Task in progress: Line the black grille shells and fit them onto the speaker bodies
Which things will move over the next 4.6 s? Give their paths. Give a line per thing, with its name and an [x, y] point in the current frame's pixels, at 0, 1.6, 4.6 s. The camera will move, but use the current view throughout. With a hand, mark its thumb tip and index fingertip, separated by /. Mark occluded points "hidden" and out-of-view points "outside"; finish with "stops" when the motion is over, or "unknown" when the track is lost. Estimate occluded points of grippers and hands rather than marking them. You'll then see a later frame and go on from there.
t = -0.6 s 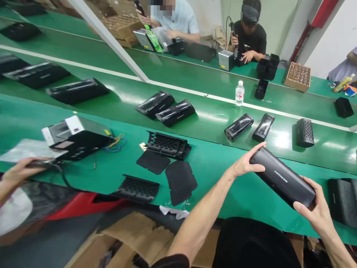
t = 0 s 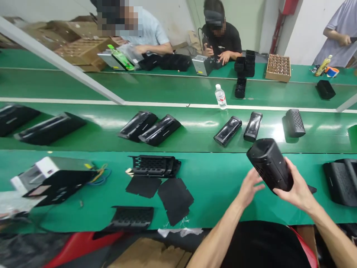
black speaker with perforated grille: [270, 165] [279, 164] [307, 118]
left hand: [254, 171]/[261, 168] [249, 160]/[249, 162] [255, 177]/[255, 172]
right hand: [274, 189]/[282, 160] [289, 174]/[284, 175] [309, 185]/[313, 188]

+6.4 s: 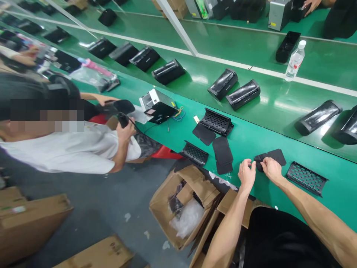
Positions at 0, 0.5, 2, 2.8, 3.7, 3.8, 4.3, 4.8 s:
black perforated grille shell: [307, 178] [307, 178] [304, 177] [329, 188] stops
black fabric liner: [270, 159] [272, 156] [304, 178] [330, 189] stops
black fabric liner: [260, 164] [259, 163] [268, 157] stops
left hand: [254, 163]/[252, 161] [256, 161]/[251, 159] [292, 163]/[292, 162] [316, 170]/[307, 168] [315, 172]/[307, 168] [315, 171]/[307, 168] [312, 174]/[307, 167] [312, 174]/[309, 166]
right hand: [262, 163]/[263, 165] [287, 151]/[286, 156] [322, 177]/[321, 177] [355, 191]/[347, 189] [356, 191]/[348, 190] [356, 190]/[348, 190] outside/[348, 187] [355, 190]/[346, 184]

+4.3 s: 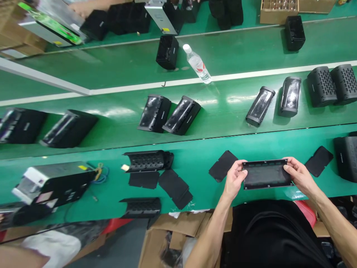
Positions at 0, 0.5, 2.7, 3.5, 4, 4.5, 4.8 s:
black speaker body: [291, 96] [291, 96] [315, 155] [277, 149] [260, 146] [228, 119] [273, 148]
black perforated grille shell: [267, 174] [266, 174] [248, 167] [240, 177] hidden hidden hidden
black fabric liner: [267, 175] [266, 175] [249, 166] hidden hidden hidden hidden
left hand: [248, 170]/[247, 163] [246, 171]/[246, 163] [232, 157]/[261, 153] [235, 169]/[265, 157] [244, 161]/[260, 147] [246, 154]/[250, 129] [227, 189]/[223, 123]
right hand: [284, 165]/[282, 162] [283, 164]/[281, 160] [315, 165]/[298, 144] [260, 177]/[270, 141] [253, 179]/[257, 138] [253, 178]/[279, 136] [290, 192]/[316, 165]

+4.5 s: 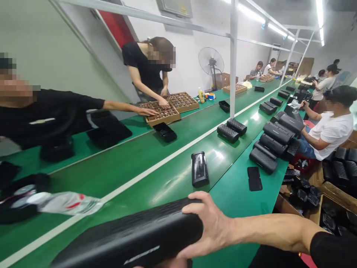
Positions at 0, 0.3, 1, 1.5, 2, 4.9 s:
black speaker body: [134, 238] [176, 246] [193, 237] [191, 241] [183, 246] hidden
left hand: [132, 262]/[145, 230] outside/[103, 256] outside/[132, 249] outside/[125, 260] outside/[126, 265] outside
right hand: outside/[181, 208] [206, 243]/[205, 206] [222, 229]/[214, 197] [220, 236]/[213, 201] [211, 235]/[207, 200] unknown

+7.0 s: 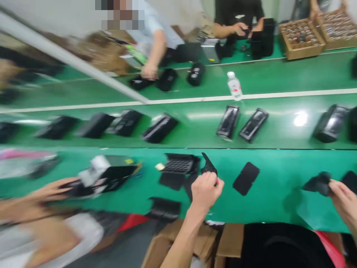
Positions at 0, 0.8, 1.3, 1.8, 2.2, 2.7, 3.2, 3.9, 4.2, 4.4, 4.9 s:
black perforated grille shell: [209, 167] [299, 182] [293, 179] [293, 181] [303, 184] [309, 193] [307, 197] [308, 194] stops
black fabric liner: hidden [305, 184] [293, 183] [293, 183] [302, 185] [307, 193] [306, 198] [307, 195] stops
left hand: [218, 178]/[219, 184] [302, 179]/[298, 177] [284, 178]/[284, 177] [280, 169]/[278, 170] [288, 174]/[280, 171] [288, 178]/[281, 175] [289, 180]/[283, 179] [285, 183]/[284, 176] [283, 184]/[283, 174] stops

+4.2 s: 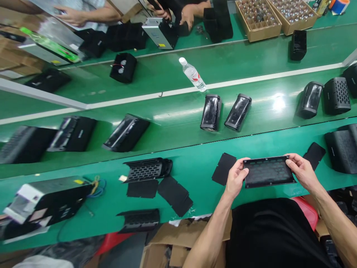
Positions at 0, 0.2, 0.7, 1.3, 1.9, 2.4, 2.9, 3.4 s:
black speaker body: [310, 100] [310, 100] [310, 100] [310, 100] [310, 100] [312, 91] [293, 91] [248, 160]
black perforated grille shell: [269, 171] [269, 171] [269, 171] [269, 172] [265, 178] [253, 150] [247, 140] [253, 149]
black fabric liner: [269, 172] [269, 172] [269, 172] [269, 173] [265, 178] [253, 151] [247, 141] hidden
left hand: [248, 168]/[250, 160] [249, 169]/[250, 160] [249, 170]/[250, 160] [249, 171]/[250, 160] [261, 154]/[272, 169] [245, 140]/[269, 148] [232, 136]/[257, 131] [247, 147]/[266, 133]
right hand: [286, 160]/[284, 158] [286, 159]/[284, 158] [286, 159]/[284, 157] [287, 160]/[285, 156] [281, 152]/[276, 155] [315, 92]/[317, 93] [294, 96]/[295, 95] [268, 151]/[279, 114]

